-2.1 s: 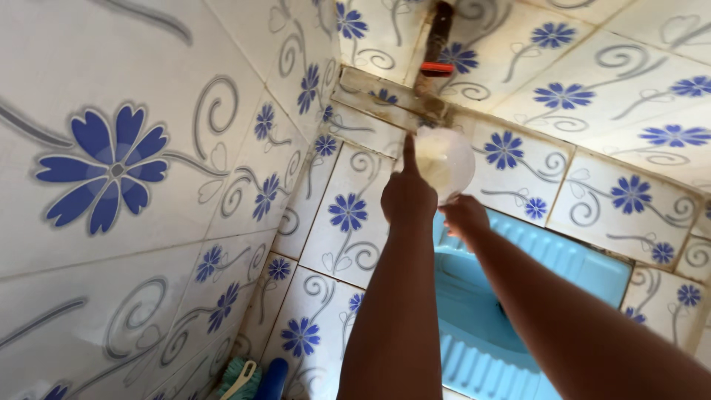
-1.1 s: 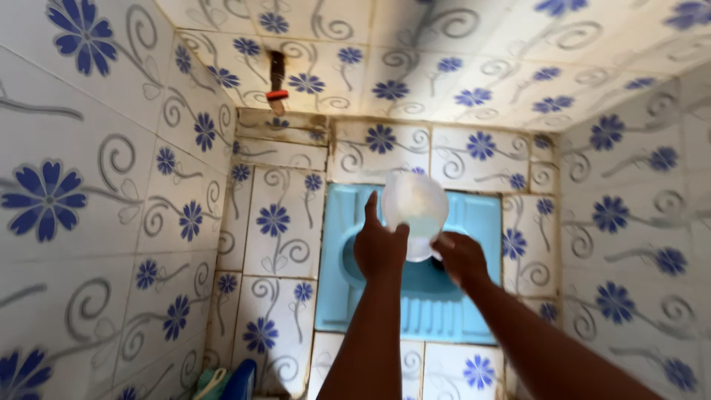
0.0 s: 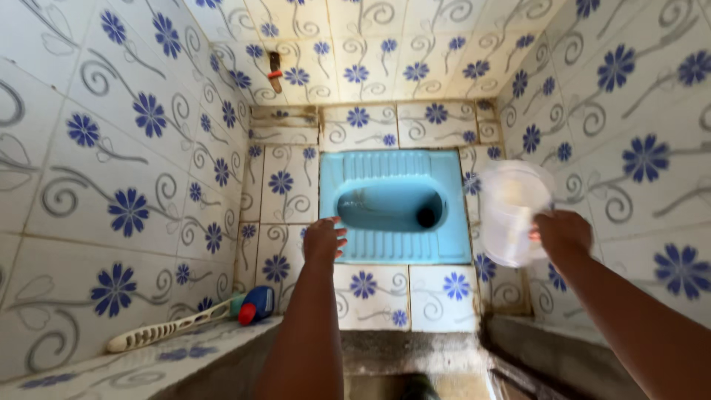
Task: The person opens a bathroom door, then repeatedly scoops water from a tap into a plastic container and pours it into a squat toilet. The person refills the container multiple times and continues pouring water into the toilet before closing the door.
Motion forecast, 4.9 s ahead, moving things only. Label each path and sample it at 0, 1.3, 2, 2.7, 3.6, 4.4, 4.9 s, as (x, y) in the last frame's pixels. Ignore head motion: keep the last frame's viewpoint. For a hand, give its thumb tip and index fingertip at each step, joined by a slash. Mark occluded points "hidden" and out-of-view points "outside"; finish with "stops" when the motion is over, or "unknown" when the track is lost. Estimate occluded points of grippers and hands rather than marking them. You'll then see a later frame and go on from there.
translucent plastic jug: (514, 212) (463, 343) (438, 319) (385, 288) (441, 313) (363, 258) (346, 250)
left hand: (329, 222)/(338, 221) (367, 249)/(363, 260) (391, 311)/(412, 263) (352, 279)/(359, 282) (430, 257)/(442, 258) (327, 229)/(335, 233) (303, 248)/(317, 252)
right hand: (535, 222)/(533, 225) (482, 349)/(483, 361) (454, 332)/(451, 336) (404, 308)/(404, 313) (483, 224)/(473, 235) (416, 212)/(413, 237) (364, 237)/(384, 263)

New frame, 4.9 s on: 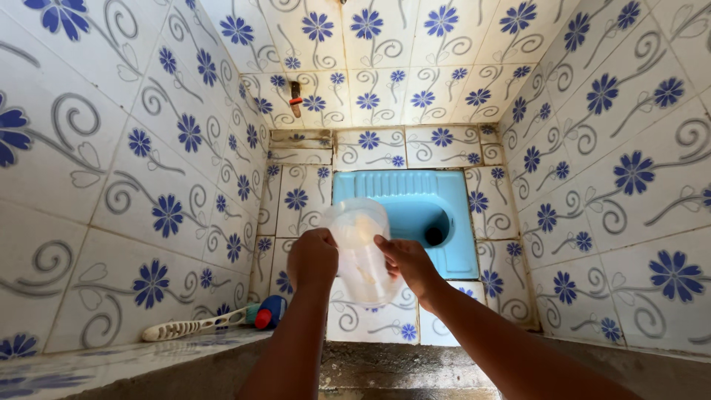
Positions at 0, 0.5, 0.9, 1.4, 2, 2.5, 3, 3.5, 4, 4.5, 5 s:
translucent plastic jug: (361, 251) (435, 274) (385, 255) (283, 185) (377, 120) (356, 225) (316, 212) (361, 232) (400, 178) (540, 263) (461, 336)
left hand: (322, 250)/(334, 254) (302, 253)/(308, 255) (294, 253)/(302, 256) (238, 208)/(249, 215) (275, 139)/(274, 140) (258, 225)/(259, 230) (234, 249)/(236, 256) (264, 242)/(264, 250) (350, 165)/(347, 171) (390, 214)/(383, 219) (366, 294)/(364, 296)
right hand: (378, 238)/(395, 264) (438, 264)/(463, 283) (388, 250)/(418, 261) (274, 172)/(305, 177) (381, 112)/(396, 137) (363, 224)/(378, 226) (325, 217)/(338, 225) (360, 233)/(373, 242) (418, 164)/(417, 176) (557, 241)/(551, 254) (476, 335)/(470, 353)

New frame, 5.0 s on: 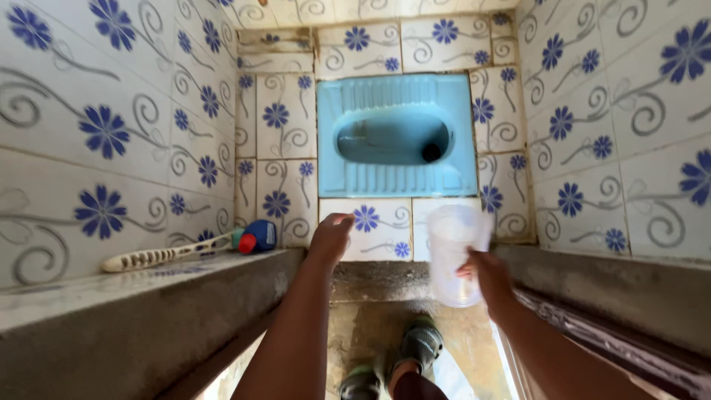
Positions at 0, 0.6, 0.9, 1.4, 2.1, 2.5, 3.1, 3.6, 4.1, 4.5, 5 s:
translucent plastic jug: (457, 254) (345, 326) (330, 331) (370, 313) (391, 299) (353, 304) (352, 268) (374, 171) (395, 188) (444, 198) (533, 131)
left hand: (354, 217)/(353, 218) (312, 290)/(327, 286) (304, 309)/(319, 302) (342, 291)/(356, 292) (363, 268)/(377, 268) (328, 278)/(344, 276) (326, 236)/(344, 241) (346, 179)/(361, 180) (362, 187)/(373, 193) (359, 183)/(361, 187) (386, 153)/(388, 156)
right hand: (472, 253)/(465, 270) (357, 338)/(358, 356) (342, 335)/(343, 350) (391, 290)/(394, 304) (403, 295)/(399, 314) (359, 295)/(359, 307) (357, 230)/(353, 237) (375, 145)/(378, 166) (398, 167)/(398, 187) (448, 173)/(446, 188) (550, 91)/(546, 107)

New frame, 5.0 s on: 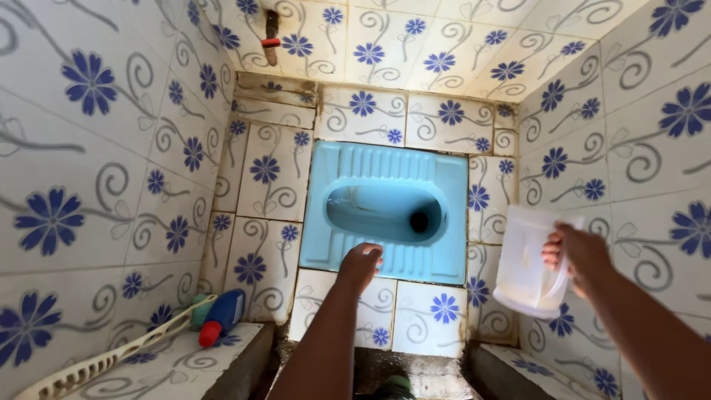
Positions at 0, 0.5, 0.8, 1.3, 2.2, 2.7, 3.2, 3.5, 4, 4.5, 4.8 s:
translucent plastic jug: (533, 261) (501, 279) (486, 314) (522, 283) (485, 167) (402, 221) (229, 88) (251, 120) (387, 166) (434, 121) (443, 132)
left hand: (378, 251)/(379, 251) (454, 276)/(447, 265) (469, 337)/(455, 293) (502, 326)/(481, 264) (494, 216)/(443, 184) (426, 266)/(373, 238) (318, 153)/(269, 153) (317, 159)/(278, 147) (437, 212)/(413, 183) (346, 180)/(339, 174) (301, 152)/(318, 158)
right hand: (554, 225)/(549, 240) (543, 262)/(532, 275) (535, 295)/(519, 302) (564, 273)/(542, 278) (506, 128)/(484, 142) (415, 201)/(403, 210) (160, 118)/(189, 128) (136, 150)/(187, 164) (313, 216)/(327, 218) (378, 188)/(386, 182) (393, 191)/(402, 187)

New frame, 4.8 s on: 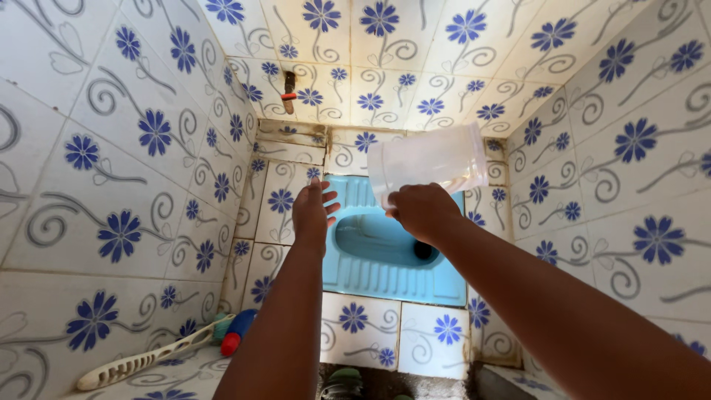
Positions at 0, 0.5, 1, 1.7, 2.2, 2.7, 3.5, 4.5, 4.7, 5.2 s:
translucent plastic jug: (427, 164) (420, 186) (378, 187) (307, 189) (277, 166) (273, 163) (290, 134) stops
left hand: (315, 182)/(329, 188) (342, 192)/(353, 208) (342, 210)/(344, 227) (297, 208)/(306, 208) (280, 183)/(266, 188) (280, 182)/(261, 185) (297, 156)/(276, 150) (299, 148)/(281, 142) (301, 147)/(282, 141) (298, 175)/(293, 185)
right hand: (388, 212)/(396, 209) (380, 208)/(382, 207) (369, 209)/(376, 202) (320, 200)/(337, 210) (311, 168)/(322, 182) (299, 111)/(303, 107) (305, 102)/(304, 102) stops

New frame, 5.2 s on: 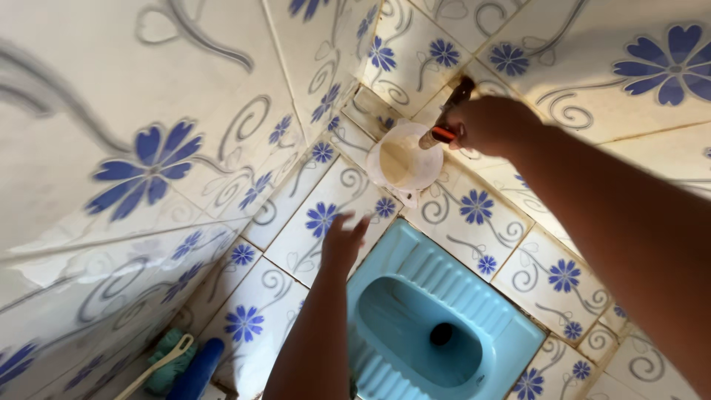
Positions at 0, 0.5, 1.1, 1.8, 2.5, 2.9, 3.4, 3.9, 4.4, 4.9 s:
left hand: (369, 221)/(353, 216) (351, 270)/(343, 264) (374, 208)/(360, 187) (412, 190)/(379, 139) (409, 186)/(374, 138) (401, 190)/(375, 141) (403, 191)/(377, 142) (403, 189)/(376, 141) stops
right hand: (452, 149)/(451, 136) (505, 316)/(504, 308) (447, 153)/(467, 143) (438, 134)/(458, 142) (436, 122)/(439, 158) (440, 119)/(437, 153) stops

